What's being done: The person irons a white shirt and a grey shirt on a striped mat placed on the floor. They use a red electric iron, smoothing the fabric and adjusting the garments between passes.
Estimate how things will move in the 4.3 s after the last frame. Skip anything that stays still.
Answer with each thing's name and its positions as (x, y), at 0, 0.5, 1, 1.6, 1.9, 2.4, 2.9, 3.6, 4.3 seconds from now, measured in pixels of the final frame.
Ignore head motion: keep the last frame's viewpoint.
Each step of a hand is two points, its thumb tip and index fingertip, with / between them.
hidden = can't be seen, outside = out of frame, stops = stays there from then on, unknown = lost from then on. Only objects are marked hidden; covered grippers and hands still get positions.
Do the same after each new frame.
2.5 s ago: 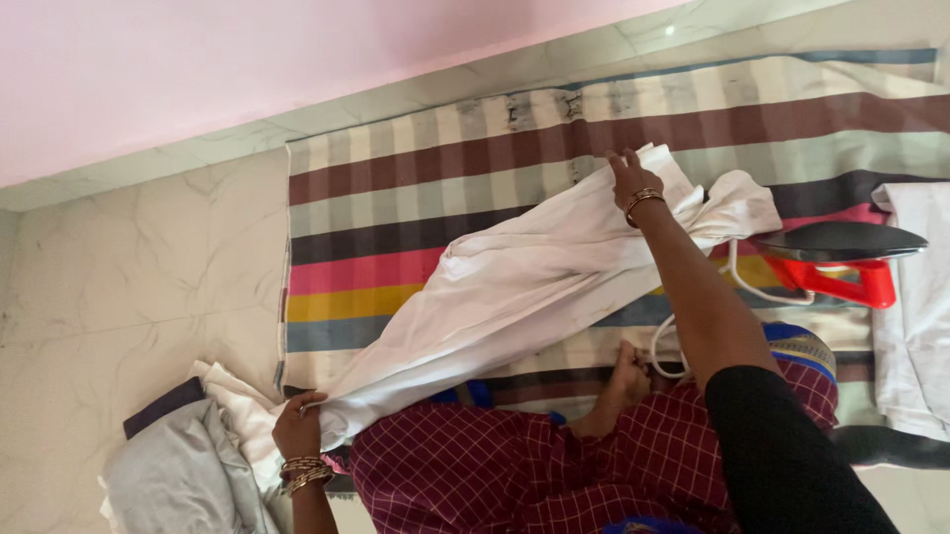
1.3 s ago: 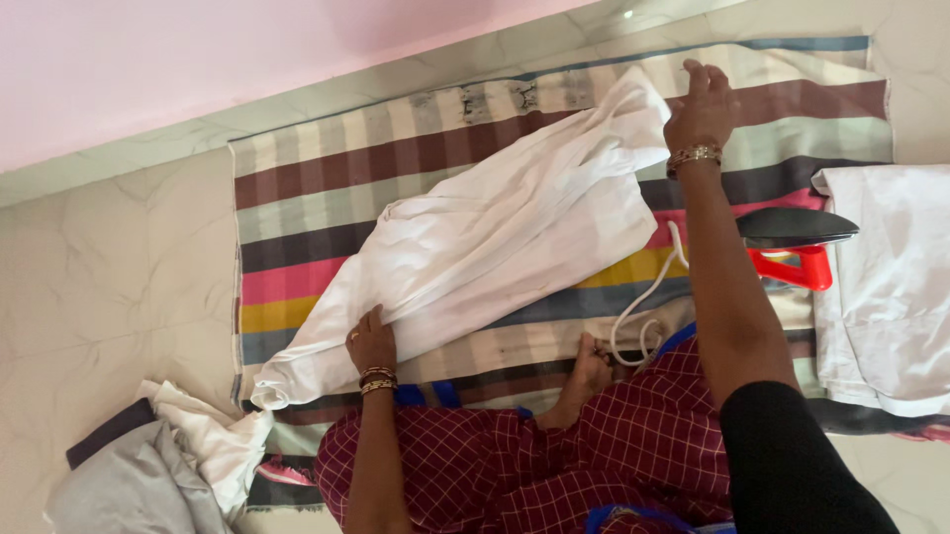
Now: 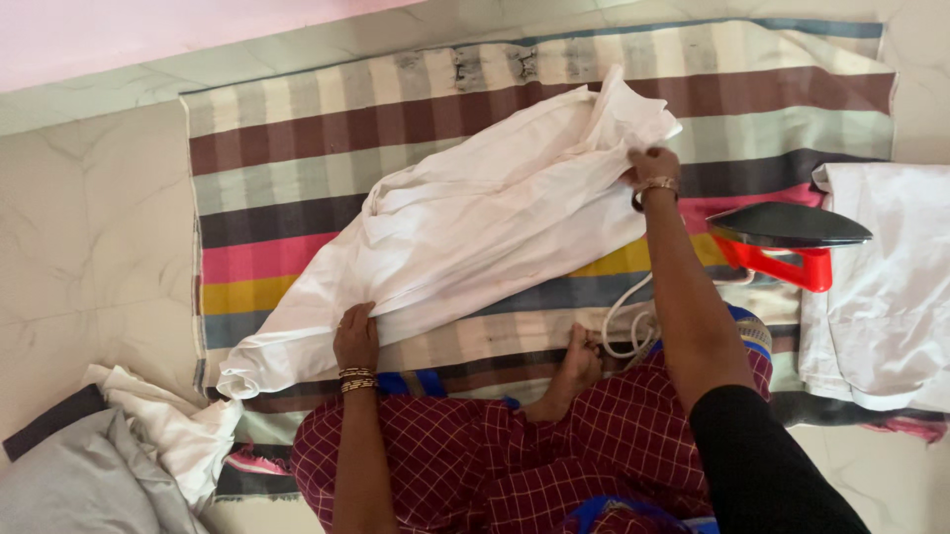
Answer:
white shirt: (468, 237) (480, 244) (470, 246) (472, 237) (478, 243) (479, 237) (458, 219) stops
red electric iron: (787, 242) (787, 242) (787, 242) (787, 242) (787, 242) (787, 242) (787, 242) (689, 234) (406, 281)
left hand: (372, 320)/(373, 308) (378, 321)/(381, 308) (375, 316)/(375, 306) (374, 314)/(372, 305) (378, 320)/(379, 311) (377, 322)/(377, 313) (356, 335)/(351, 321) (369, 320)/(354, 302) (364, 316)/(344, 296)
right hand: (631, 151)/(642, 153) (698, 119)/(718, 131) (662, 112)/(681, 109) (669, 70)/(675, 59) (696, 130)/(711, 116) (630, 153)/(628, 142) (776, 279)/(788, 268) (691, 219)/(700, 215) (412, 243)/(430, 242)

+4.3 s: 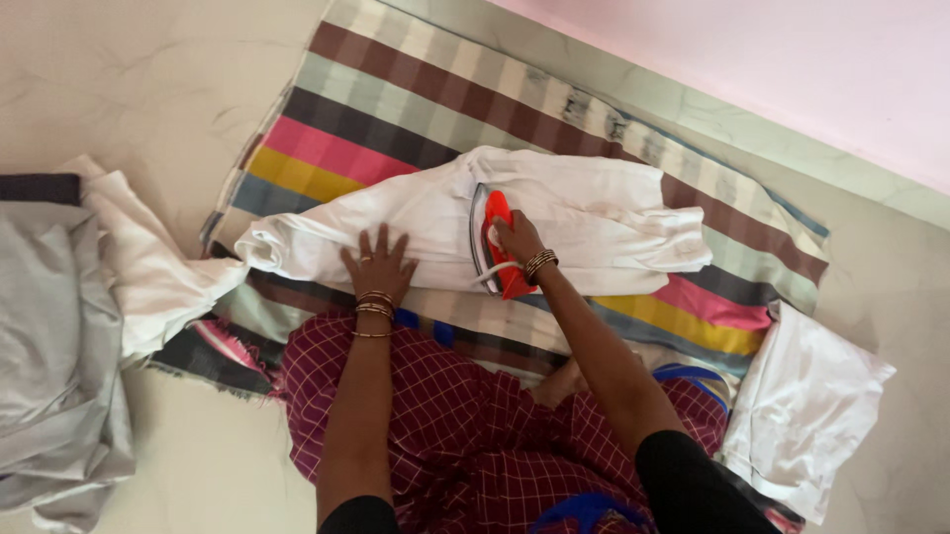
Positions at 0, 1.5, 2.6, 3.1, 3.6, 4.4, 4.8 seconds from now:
red electric iron: (500, 242) (653, 252) (670, 268) (633, 251) (657, 207) (676, 349) (746, 305)
left hand: (415, 260)/(403, 234) (474, 269)/(464, 238) (472, 269)/(462, 238) (479, 271)/(468, 240) (480, 274)/(470, 242) (483, 274)/(472, 244) (490, 278)/(475, 249)
right hand: (496, 219)/(504, 227) (651, 232)/(655, 246) (665, 245)/(663, 255) (632, 225)/(641, 237) (661, 180)/(668, 197) (683, 336)/(689, 322) (722, 319)/(734, 297)

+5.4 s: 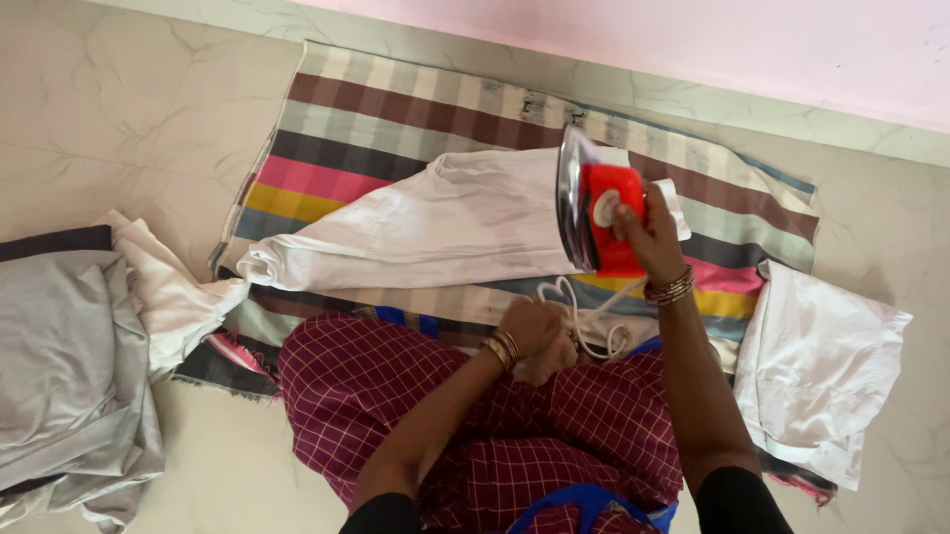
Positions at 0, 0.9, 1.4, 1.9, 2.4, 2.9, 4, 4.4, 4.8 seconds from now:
red electric iron: (600, 205) (527, 235) (531, 210) (471, 218) (501, 187) (489, 236) (354, 268) (319, 269) (299, 281)
left hand: (558, 322)/(555, 324) (432, 257)/(422, 227) (417, 246)/(393, 220) (423, 250)/(390, 216) (420, 251)/(388, 218) (419, 253)/(384, 219) (301, 269)/(298, 260) (252, 267)/(244, 258) (238, 260)/(255, 247)
right hand: (621, 204)/(622, 187) (525, 210)/(544, 209) (530, 183)/(551, 183) (465, 200)/(483, 194) (496, 162)/(518, 162) (484, 220)/(496, 204) (357, 267)/(364, 243) (318, 262)/(326, 240) (283, 277)/(295, 259)

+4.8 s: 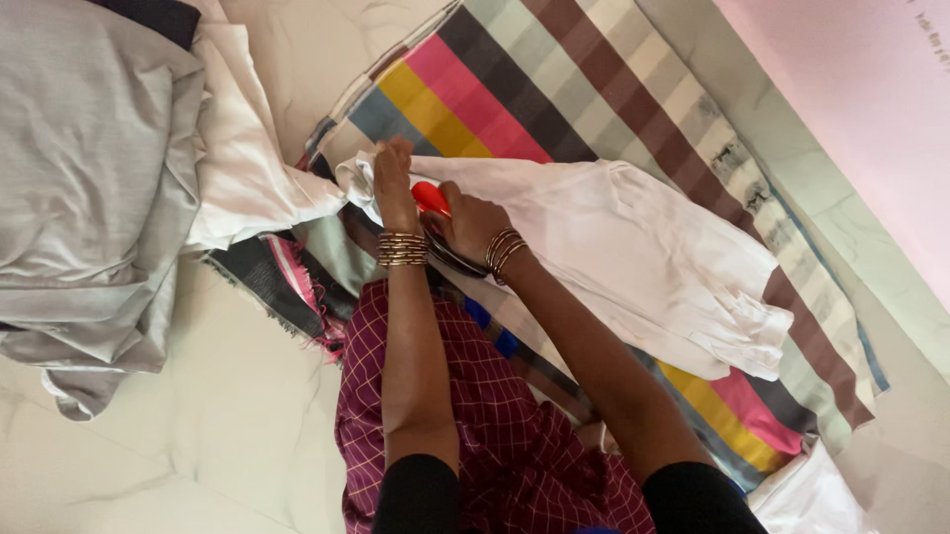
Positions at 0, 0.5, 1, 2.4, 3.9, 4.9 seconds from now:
red electric iron: (441, 223) (548, 285) (566, 230) (655, 268) (744, 296) (646, 267)
left hand: (379, 148)/(392, 136) (457, 152)/(436, 139) (504, 215)/(494, 158) (579, 232)/(584, 197) stops
right hand: (430, 210)/(447, 192) (555, 268)/(575, 258) (572, 209)/(589, 211) (677, 246)/(677, 259) (772, 281)/(774, 291) (659, 243)/(671, 244)

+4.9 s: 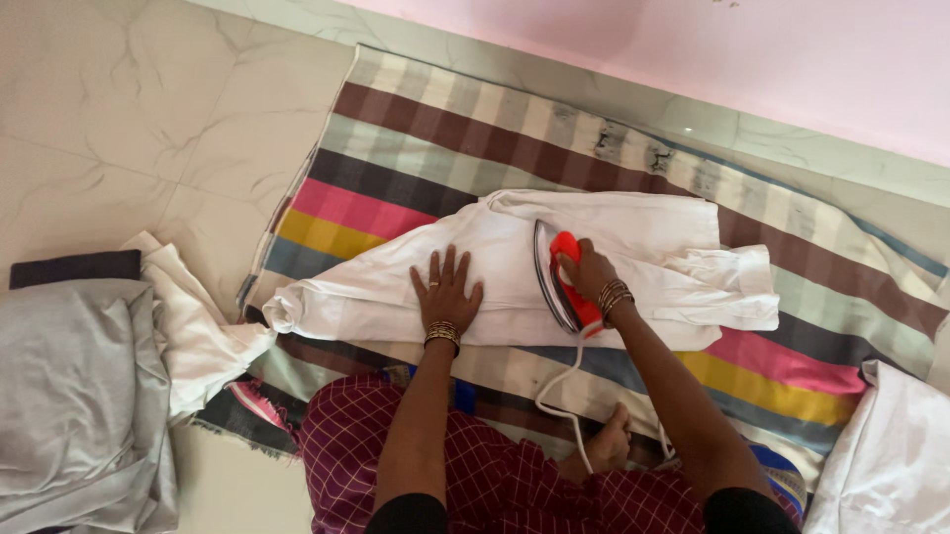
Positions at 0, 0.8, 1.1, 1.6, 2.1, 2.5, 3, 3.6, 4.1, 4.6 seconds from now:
red electric iron: (564, 279) (524, 260) (605, 281) (659, 265) (686, 290) (715, 284) (644, 312) (638, 288) (617, 243) (575, 264)
right hand: (558, 254)/(579, 247) (520, 234)/(543, 229) (606, 254)/(626, 256) (672, 232)/(690, 242) (696, 259)/(718, 268) (734, 257)/(753, 270) (647, 293)/(667, 287) (636, 265)/(657, 264) (617, 217)/(637, 225) (572, 239)/(592, 234)

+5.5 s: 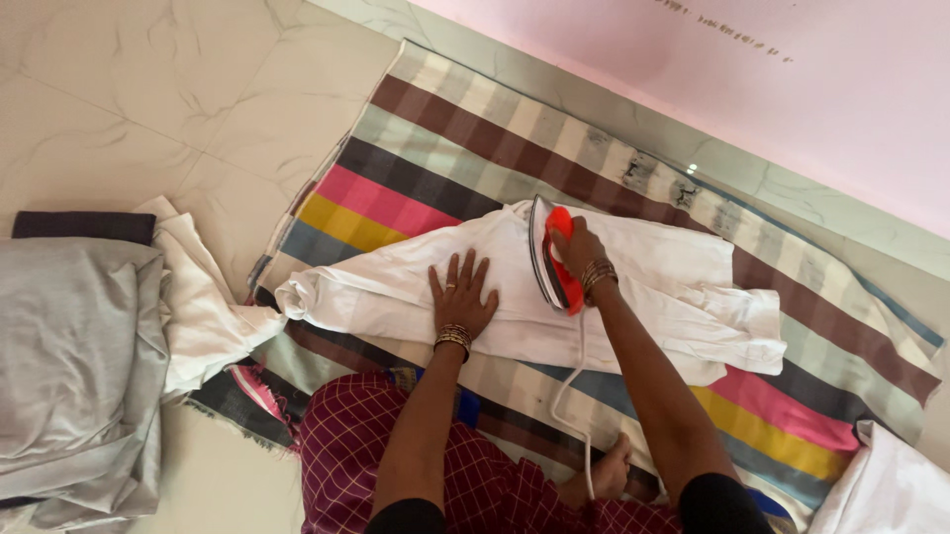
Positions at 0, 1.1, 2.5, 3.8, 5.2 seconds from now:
red electric iron: (555, 255) (535, 373) (348, 327) (486, 286) (657, 390)
left hand: (492, 292)/(483, 259) (433, 305)/(426, 282) (251, 296)/(260, 286) (430, 309)/(412, 265) (410, 326)/(402, 290)
right hand: (550, 231)/(571, 229) (528, 368)/(537, 342) (336, 320)/(359, 302) (484, 260)/(505, 262) (649, 409)/(666, 401)

